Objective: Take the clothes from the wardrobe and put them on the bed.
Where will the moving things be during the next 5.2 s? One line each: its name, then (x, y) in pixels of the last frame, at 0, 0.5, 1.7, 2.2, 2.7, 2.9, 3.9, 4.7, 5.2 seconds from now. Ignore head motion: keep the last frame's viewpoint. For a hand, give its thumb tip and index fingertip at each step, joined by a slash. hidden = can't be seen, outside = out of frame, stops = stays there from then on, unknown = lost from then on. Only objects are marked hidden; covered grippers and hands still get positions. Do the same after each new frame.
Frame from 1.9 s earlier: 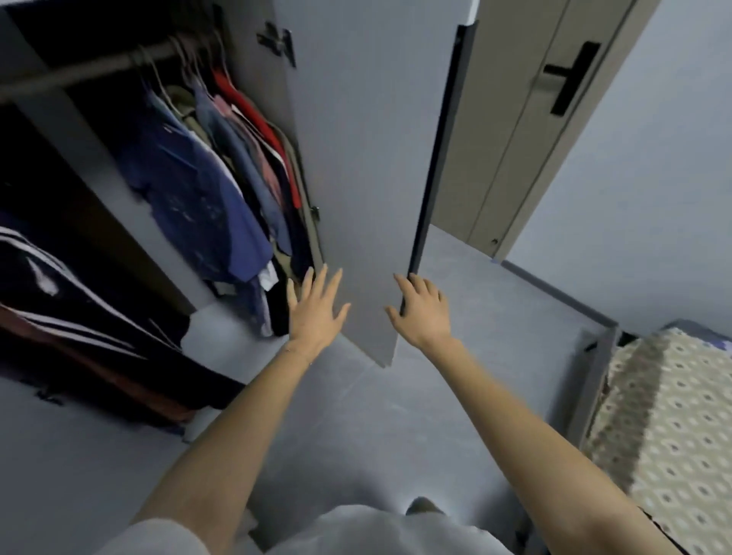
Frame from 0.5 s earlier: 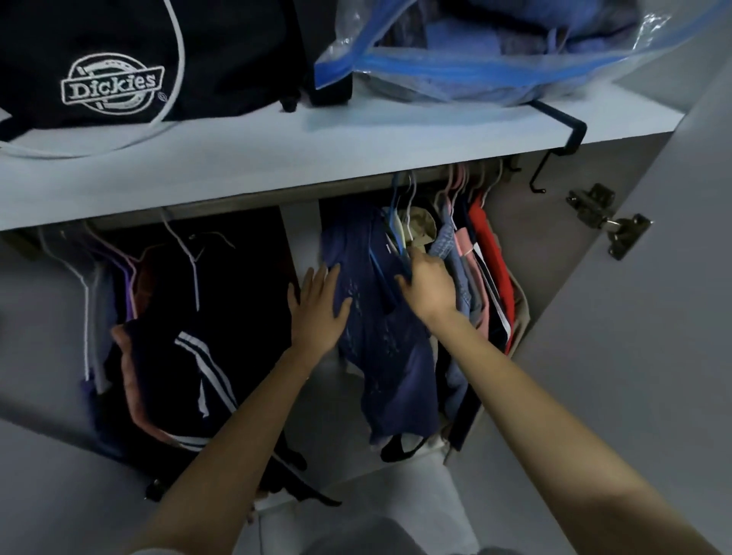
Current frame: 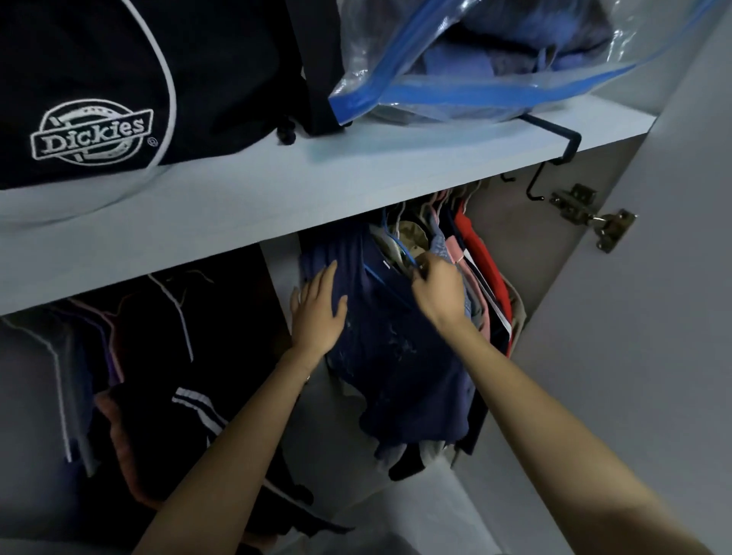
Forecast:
blue floral T-shirt on blue hanger: (398, 349) (420, 372) hidden hidden hidden hidden hidden hidden hidden
left hand: (342, 296)/(331, 265) (394, 289)/(379, 255) outside unknown
right hand: (422, 274)/(418, 275) (478, 321)/(477, 319) unknown

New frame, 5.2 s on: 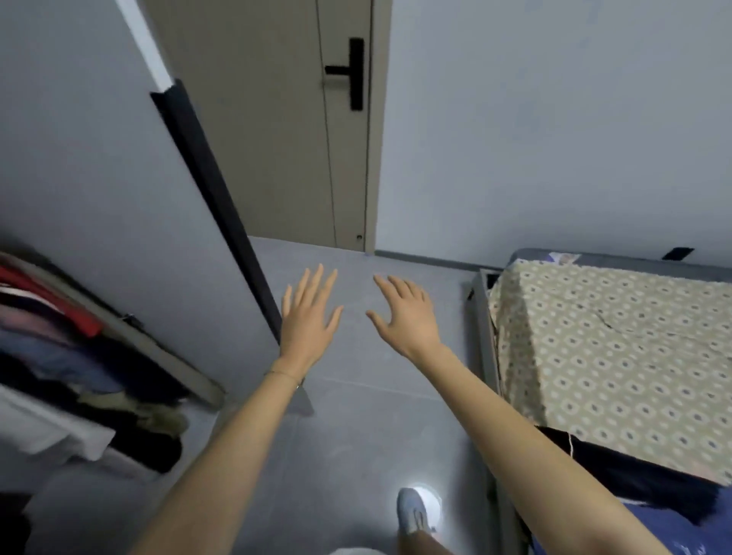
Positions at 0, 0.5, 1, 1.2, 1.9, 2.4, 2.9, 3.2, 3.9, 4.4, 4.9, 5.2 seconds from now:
white T-shirt on white hanger: (46, 426) (46, 426) (46, 426) (46, 426) outside outside outside (54, 410) (286, 449) (451, 464) (588, 544) outside
left hand: (340, 307)/(332, 273) (158, 320)/(148, 288) outside outside outside outside outside outside (206, 353)/(215, 348) (460, 355)/(464, 357) (696, 440)/(718, 450) outside
right hand: (369, 310)/(379, 275) (214, 301)/(223, 291) outside outside outside outside outside (1, 338)/(37, 335) (318, 392)/(329, 403) (588, 474)/(590, 497) outside outside

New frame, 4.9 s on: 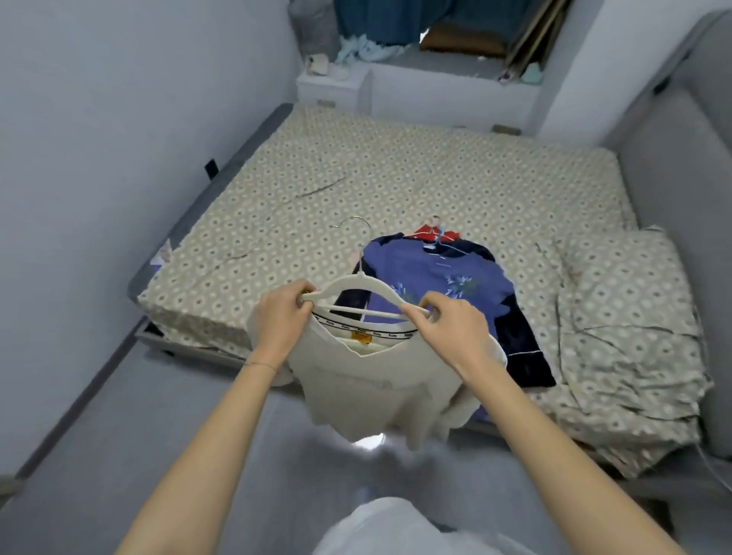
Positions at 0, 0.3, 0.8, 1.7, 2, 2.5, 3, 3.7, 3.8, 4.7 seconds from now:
white T-shirt on white hanger: (372, 387) (416, 354) (425, 312) (413, 342) (414, 348) stops
left hand: (304, 306)/(314, 296) (377, 255)/(381, 253) (403, 192)/(408, 194) (401, 219)/(405, 222) (400, 221)/(404, 223) (408, 222)/(406, 213) (364, 245)/(346, 234) outside outside unknown
right hand: (403, 302)/(423, 319) (472, 257)/(492, 281) (484, 194)/(495, 209) (456, 228)/(457, 233) (457, 231)/(456, 232) (441, 222)/(444, 209) (391, 230)/(383, 213) outside outside unknown

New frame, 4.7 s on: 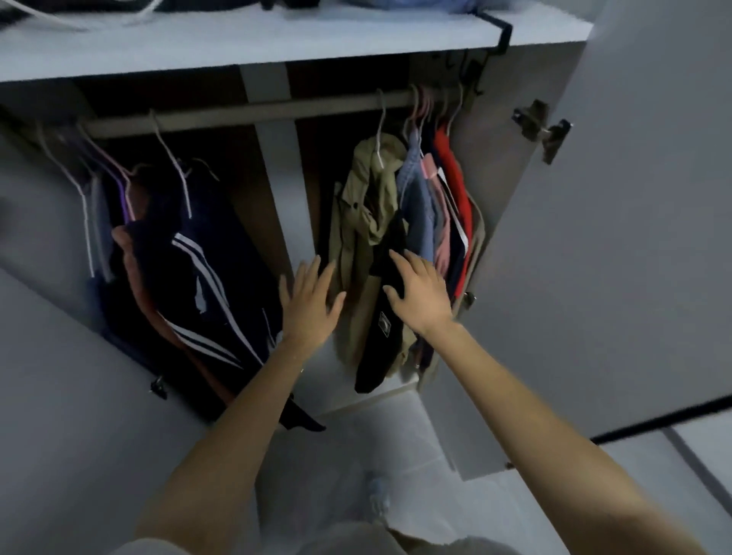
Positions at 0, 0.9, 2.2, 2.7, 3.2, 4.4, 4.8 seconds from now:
navy pants with white stripes on hanger: (217, 292) (224, 294) (304, 280) (391, 349) outside hidden hidden
left hand: (341, 290)/(329, 267) (208, 215)/(198, 212) (301, 221)/(307, 223) (396, 269)/(400, 269) outside unknown
right hand: (389, 287)/(396, 251) (270, 207)/(271, 172) (362, 222)/(378, 233) (462, 306)/(473, 334) outside unknown

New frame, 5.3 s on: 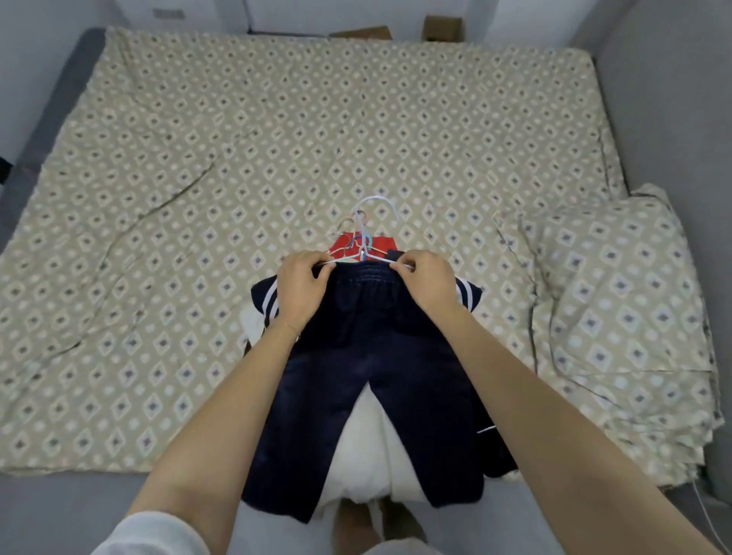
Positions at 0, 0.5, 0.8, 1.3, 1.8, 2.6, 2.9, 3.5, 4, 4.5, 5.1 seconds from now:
navy pants with white stripes on hanger: (368, 349) (365, 345) (350, 349) stops
left hand: (331, 264)/(331, 265) (320, 266)/(321, 254) (313, 274)/(308, 252) (274, 345)/(247, 309) outside unknown
right hand: (392, 262)/(398, 271) (374, 278)/(379, 258) (365, 275)/(376, 246) (339, 326)/(348, 278) outside/(111, 498) unknown

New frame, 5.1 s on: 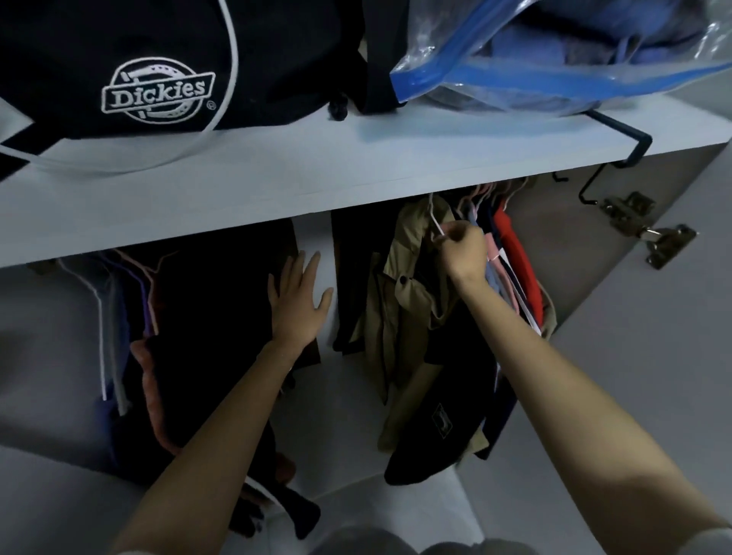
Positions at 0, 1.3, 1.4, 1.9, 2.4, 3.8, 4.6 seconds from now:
khaki and black jacket on hanger: (421, 326) outside outside outside hidden hidden hidden
left hand: (329, 285)/(314, 253) (640, 503)/(620, 491) outside outside unknown
right hand: (444, 244)/(435, 237) outside outside unknown

